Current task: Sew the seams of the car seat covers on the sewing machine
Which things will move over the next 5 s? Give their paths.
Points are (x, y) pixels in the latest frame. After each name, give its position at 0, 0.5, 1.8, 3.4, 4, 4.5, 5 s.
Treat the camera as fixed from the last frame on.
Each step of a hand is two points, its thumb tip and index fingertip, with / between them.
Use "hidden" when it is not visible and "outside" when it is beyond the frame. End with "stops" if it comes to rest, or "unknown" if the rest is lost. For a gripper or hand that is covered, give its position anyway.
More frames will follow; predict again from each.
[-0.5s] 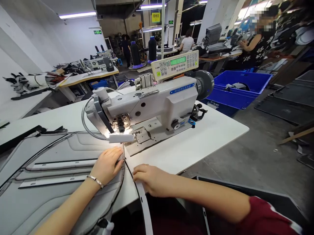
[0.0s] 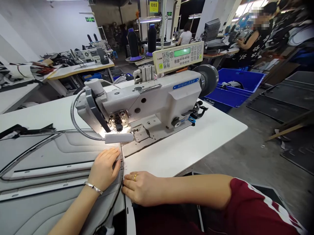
gray padded car seat cover: (49, 183) (57, 180) (70, 162) (65, 162) (49, 156) (40, 166) (41, 168)
white plastic strip with black edge: (129, 202) (129, 198) (126, 176) (123, 180) (120, 158) (120, 158) (122, 205)
left hand: (119, 160)/(121, 153) (120, 153)/(122, 150) (120, 147)/(119, 152) (119, 149)/(117, 153) (78, 167)/(101, 159) (88, 170)/(106, 162) (102, 162)/(116, 154)
right hand: (126, 194)/(127, 191) (127, 180)/(131, 181) (125, 166)/(123, 162) (124, 167)/(118, 159) (89, 213)/(99, 186) (86, 196)/(92, 191) (123, 195)/(128, 198)

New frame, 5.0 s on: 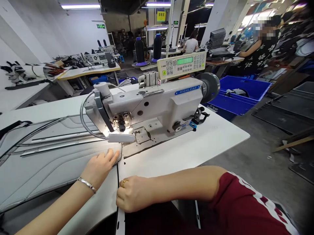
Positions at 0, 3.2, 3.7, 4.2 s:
gray padded car seat cover: (49, 160) (63, 153) (71, 153) (68, 152)
white plastic strip with black edge: (121, 202) (123, 184) stops
left hand: (104, 160)/(118, 153) (111, 154)/(121, 147) (114, 152)/(120, 148) (118, 150)/(120, 151)
right hand: (122, 193)/(126, 196) (125, 172)/(128, 176) (126, 169)/(127, 173) (127, 167)/(127, 170)

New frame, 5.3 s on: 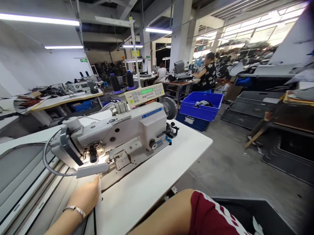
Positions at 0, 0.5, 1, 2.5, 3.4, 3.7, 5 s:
gray padded car seat cover: (34, 193) outside outside (23, 226) outside (24, 230) (33, 218)
white plastic strip with black edge: (99, 212) (99, 212) outside (104, 223) (106, 216) (104, 209) (106, 188)
left hand: (90, 190)/(97, 178) (80, 203)/(88, 196) (94, 208)/(99, 195) (92, 185)/(97, 188) (94, 200)/(98, 192) (96, 190)/(99, 185) (96, 191)/(96, 192)

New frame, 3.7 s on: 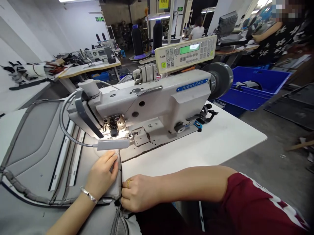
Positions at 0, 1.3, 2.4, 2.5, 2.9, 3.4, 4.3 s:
gray padded car seat cover: (56, 183) (64, 173) (63, 172) (62, 171) (62, 169) (64, 171) (66, 161)
white plastic strip with black edge: (123, 175) (123, 157) (123, 155) (123, 155) hidden hidden hidden
left hand: (116, 161)/(118, 157) (116, 162)/(116, 161) (113, 183)/(116, 164) (114, 179)/(117, 164) (113, 175)/(118, 160) (116, 178)/(120, 164) (117, 161)/(115, 159)
right hand: (124, 199)/(131, 200) (125, 179)/(124, 176) (120, 175)/(120, 166) (120, 173)/(118, 170) (118, 168)/(126, 168) (125, 172)/(118, 168) (120, 162)/(118, 156)

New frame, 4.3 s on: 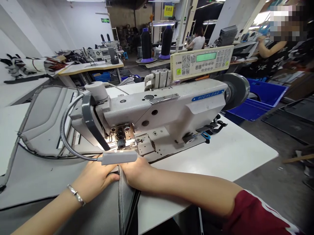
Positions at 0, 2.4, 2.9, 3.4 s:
gray padded car seat cover: (61, 173) (51, 177) (43, 188) (42, 206)
left hand: (120, 173)/(117, 170) (116, 169)/(120, 155) (116, 168)/(117, 158) (110, 174)/(110, 165)

